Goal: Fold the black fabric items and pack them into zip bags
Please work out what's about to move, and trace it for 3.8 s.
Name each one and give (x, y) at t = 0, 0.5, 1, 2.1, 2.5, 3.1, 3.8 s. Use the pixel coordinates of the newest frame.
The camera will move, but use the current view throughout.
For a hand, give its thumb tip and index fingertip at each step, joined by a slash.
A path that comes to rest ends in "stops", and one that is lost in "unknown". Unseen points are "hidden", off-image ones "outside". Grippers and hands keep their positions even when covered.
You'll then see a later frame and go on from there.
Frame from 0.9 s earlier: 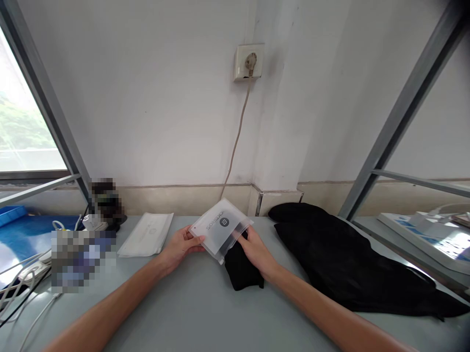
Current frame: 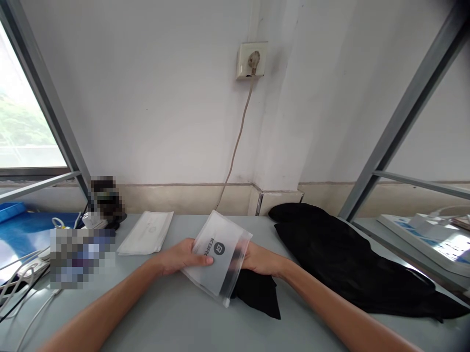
translucent zip bag with logo: (217, 257) (190, 219) (205, 236) (199, 238) (203, 241) (203, 240) (210, 255)
folded black fabric item: (251, 286) (223, 232) (227, 236) (225, 234) (225, 230) (228, 227) (226, 240)
left hand: (213, 260)/(217, 257) (196, 223)/(193, 223) (207, 237)/(206, 232) (207, 234)/(201, 225) (208, 233)/(204, 225) (205, 228)/(202, 223) (197, 224)/(205, 233)
right hand: (225, 271)/(214, 264) (234, 228)/(232, 232) (238, 236)/(231, 221) (230, 230)/(233, 220) (229, 228)/(229, 223) (230, 227)/(227, 214) (223, 236)/(220, 226)

